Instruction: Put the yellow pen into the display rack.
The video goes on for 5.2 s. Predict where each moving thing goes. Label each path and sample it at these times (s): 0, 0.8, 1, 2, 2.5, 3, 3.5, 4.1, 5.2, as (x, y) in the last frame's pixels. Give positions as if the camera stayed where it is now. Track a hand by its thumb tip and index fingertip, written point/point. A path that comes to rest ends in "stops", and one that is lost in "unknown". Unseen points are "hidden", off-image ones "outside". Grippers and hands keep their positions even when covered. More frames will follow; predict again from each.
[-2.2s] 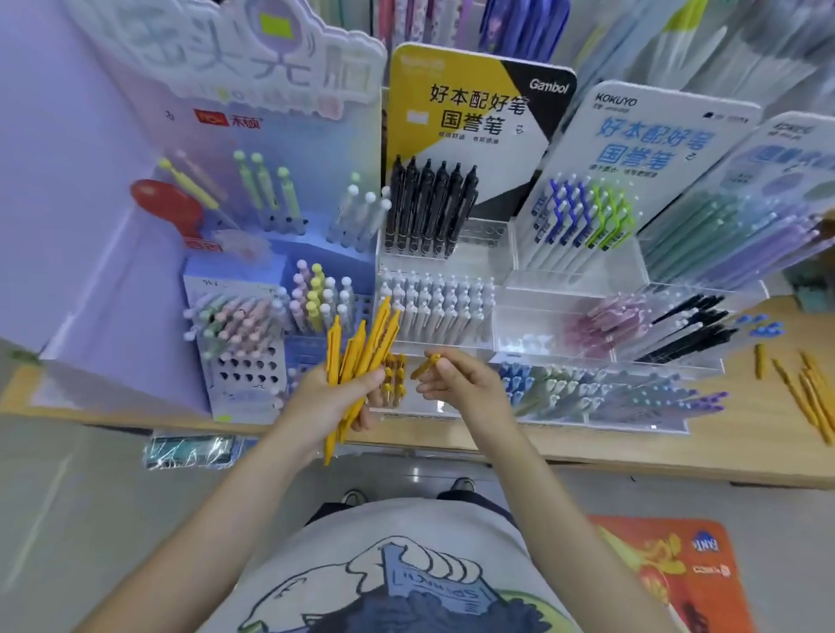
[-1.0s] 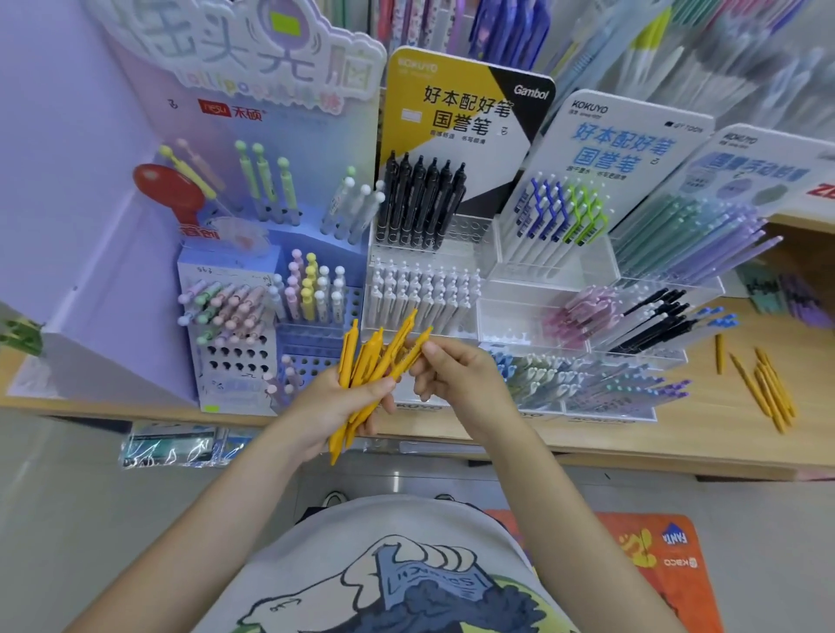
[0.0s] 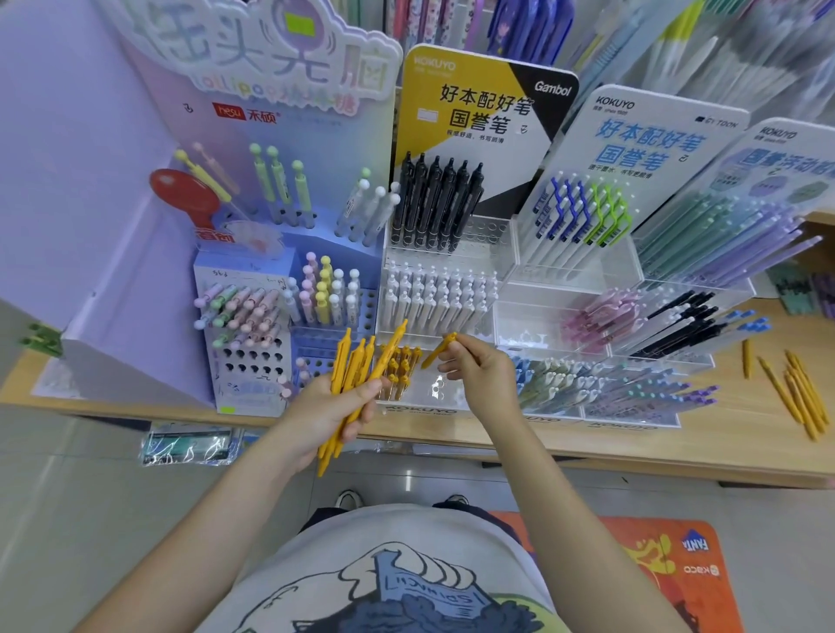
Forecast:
bunch of yellow pens: (352, 389) (369, 390) (357, 392) (347, 396) (366, 401) (353, 389) (352, 389) (382, 388) (350, 396)
yellow pen: hidden (414, 373) (444, 362) (421, 365) hidden hidden hidden hidden hidden
yellow pen: hidden hidden hidden hidden (425, 368) (443, 366) (423, 371) hidden hidden
yellow pen: hidden hidden hidden hidden hidden hidden hidden (413, 385) (434, 385)
left hand: (378, 380)/(389, 385) (415, 397)/(400, 382) (390, 380)/(396, 379) (376, 379)/(388, 376) (408, 393)/(413, 390) (383, 380)/(386, 377) (380, 379)/(390, 381) (420, 395)/(419, 392) (372, 382)/(386, 387)
right hand: (456, 346)/(442, 345) (434, 346)/(422, 357) (484, 337)/(465, 336) (423, 372)/(418, 379) (453, 346)/(438, 348) (468, 359)/(452, 350) (429, 372)/(424, 362) (427, 359)/(422, 372) (454, 382)/(443, 369)

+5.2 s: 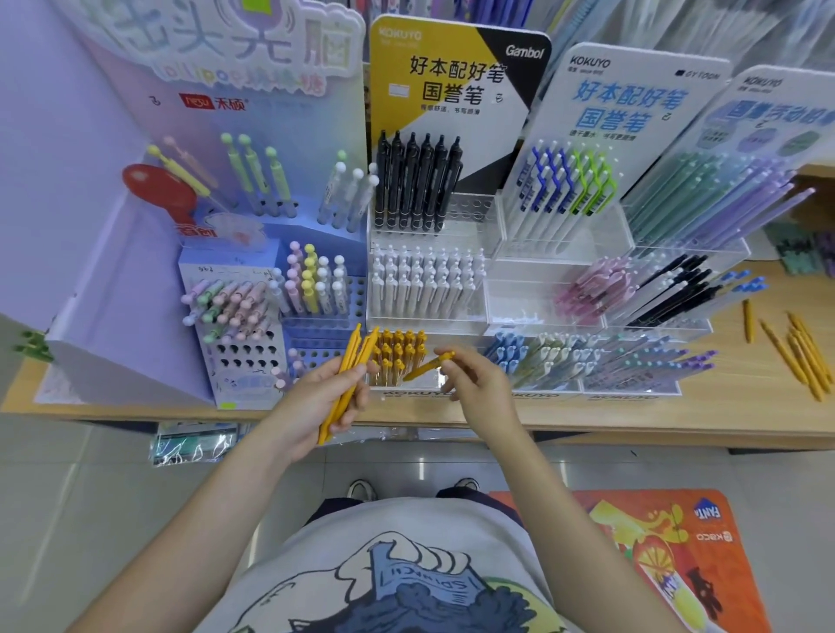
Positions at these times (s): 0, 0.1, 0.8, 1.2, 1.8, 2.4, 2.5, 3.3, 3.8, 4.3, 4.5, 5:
bunch of yellow pens: (343, 382) (345, 383) (389, 381) (401, 371) hidden hidden hidden hidden hidden hidden hidden hidden
yellow pen: hidden hidden (403, 372) (432, 360) (435, 364) (419, 370) (419, 371) hidden hidden hidden hidden hidden
yellow pen: hidden hidden hidden hidden (366, 367) (363, 371) (364, 373) (467, 337) (471, 345) (469, 339) (456, 342) (434, 342)
left hand: (364, 367)/(379, 371) (365, 368)/(381, 372) (407, 379)/(415, 383) (415, 375)/(422, 365) (378, 355)/(393, 356) (370, 350)/(379, 355) (372, 352)/(382, 355) (412, 378)/(400, 322) (407, 373)/(397, 324) (406, 371)/(393, 318) stops
right hand: (448, 362)/(436, 350) (435, 366)/(423, 354) (418, 357)/(412, 368) (452, 346)/(427, 344) (451, 357)/(432, 350) (424, 369)/(415, 356) (428, 370)/(421, 360) (489, 322)/(476, 315) (473, 341)/(473, 344) (477, 342)/(479, 333) (467, 341)/(464, 330) (441, 341)/(433, 331)

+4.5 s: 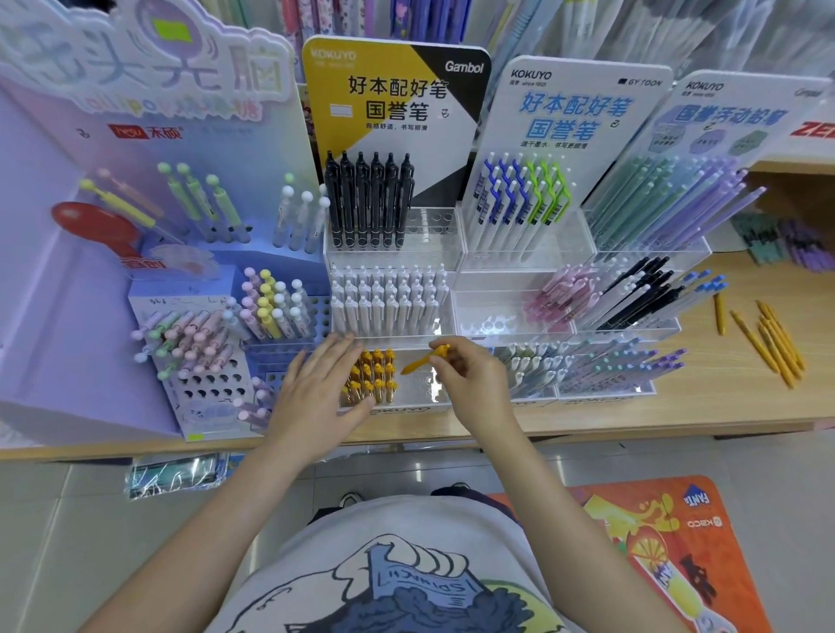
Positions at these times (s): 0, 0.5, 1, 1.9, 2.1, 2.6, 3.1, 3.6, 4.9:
bunch of yellow pens: (775, 342) (775, 342) (775, 342) (775, 342) (775, 342) (780, 339) (772, 346) (773, 340) (647, 419)
yellow pen: (424, 359) (403, 360) (393, 358) hidden hidden hidden hidden hidden hidden
left hand: (372, 394)/(358, 337) (373, 393)/(358, 337) (368, 389)/(357, 338) (816, 367)/(791, 351) (763, 358)/(744, 337) (728, 318)/(717, 300) (769, 348)/(762, 351) (773, 342)/(773, 344) (677, 432)/(655, 420)
right hand: (435, 357)/(431, 346) (410, 358)/(402, 349) (399, 354)/(399, 348) (822, 361)/(821, 357) (821, 364)/(828, 361) (788, 335)/(785, 333) (781, 354)/(783, 353) (784, 347)/(778, 346) (680, 375)/(673, 388)

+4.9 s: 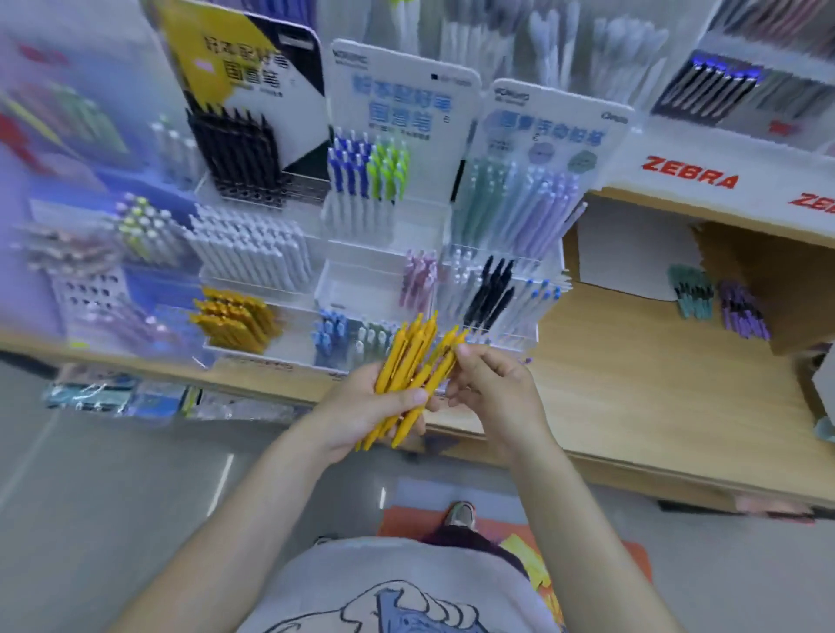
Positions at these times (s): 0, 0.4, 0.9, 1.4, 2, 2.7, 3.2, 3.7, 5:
bunch of yellow pens: (404, 378) (279, 328) (206, 314) (180, 305) (182, 307) (167, 299) (170, 299) (173, 307) (185, 300)
yellow pen: (429, 388) (334, 314) (282, 301) (254, 308) (242, 307) hidden hidden hidden hidden
yellow pen: hidden hidden hidden hidden hidden (234, 286) (258, 323) (252, 330) hidden
left hand: (427, 395)/(429, 389) (299, 334)/(305, 329) (223, 309)/(231, 314) (193, 304)/(206, 317) (199, 309)/(213, 316) (194, 292)/(202, 305) (193, 298)/(206, 306) (200, 307)/(206, 308) (207, 295)/(225, 301)
right hand: (456, 351)/(445, 360) (365, 285)/(354, 284) (302, 293)/(296, 287) (271, 309)/(257, 300) (256, 302)/(253, 306) (259, 272)/(262, 273) (270, 320)/(271, 320) (248, 333)/(258, 326) (283, 301)/(280, 297)

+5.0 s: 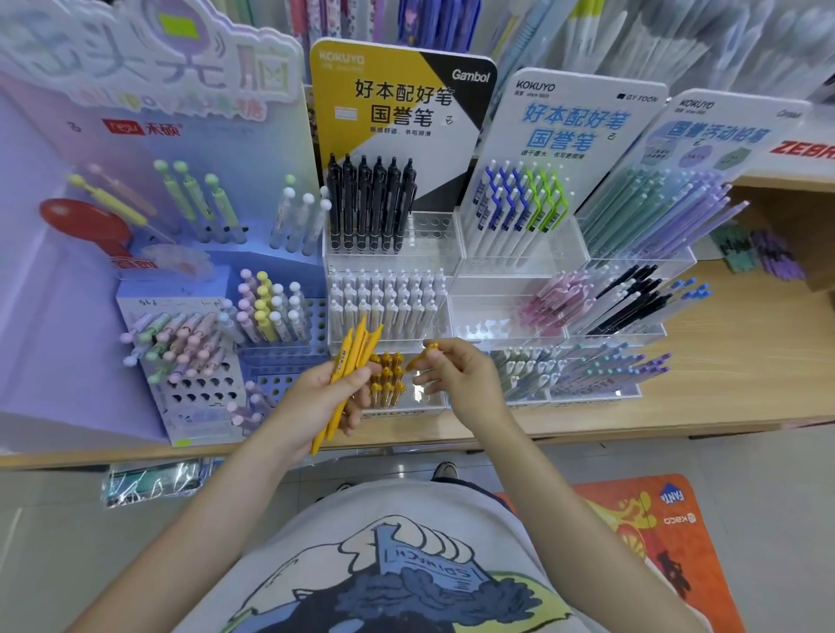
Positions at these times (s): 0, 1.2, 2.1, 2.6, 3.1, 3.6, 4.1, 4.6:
bunch of yellow pens: (346, 381) (367, 385) (340, 380) (340, 385) (339, 389) (367, 386) hidden hidden
yellow pen: hidden (390, 383) (442, 365) (411, 380) hidden hidden hidden hidden
yellow pen: hidden hidden hidden hidden hidden (406, 375) (437, 376) (427, 379)
left hand: (366, 369)/(380, 370) (400, 387)/(397, 381) (367, 371)/(381, 367) (360, 375)/(378, 370) (362, 377)/(367, 376) (398, 367)/(405, 381) (370, 355)/(387, 371) (365, 348)/(386, 368)
right hand: (432, 354)/(424, 349) (418, 348)/(408, 352) (463, 359)/(455, 347) (424, 374)/(414, 367) (416, 362)/(421, 363) (453, 345)/(450, 343) (459, 358)/(457, 352) (446, 364)/(445, 358)

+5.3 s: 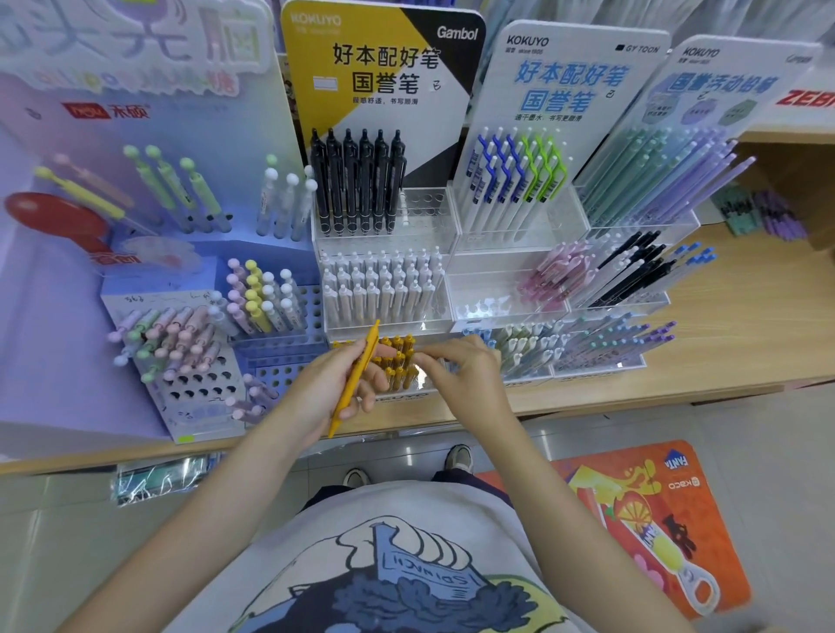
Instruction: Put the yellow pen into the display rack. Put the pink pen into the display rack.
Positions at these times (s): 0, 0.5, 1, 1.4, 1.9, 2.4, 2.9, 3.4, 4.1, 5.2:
bunch of pink and white pens: hidden hidden hidden hidden hidden hidden hidden (603, 227) (603, 227) (657, 261)
yellow pen: (354, 378) (401, 375) (445, 347) (434, 350) (423, 349) hidden hidden hidden hidden hidden
left hand: (365, 339)/(394, 357) (420, 343)/(437, 366) (422, 348)/(417, 343) (400, 382)/(393, 324) (396, 379)/(393, 325) (393, 370)/(389, 319) (559, 329)/(549, 307) (801, 307)/(785, 280) (637, 291)/(605, 278) (637, 293)/(604, 279)
right hand: (416, 355)/(413, 353) (440, 333)/(433, 332) (486, 331)/(470, 320) (456, 347)/(447, 330) (433, 343)/(421, 336) (426, 329)/(418, 333) (637, 309)/(620, 307) (805, 306)/(802, 294) (637, 248)/(642, 212) (657, 279)/(677, 276)

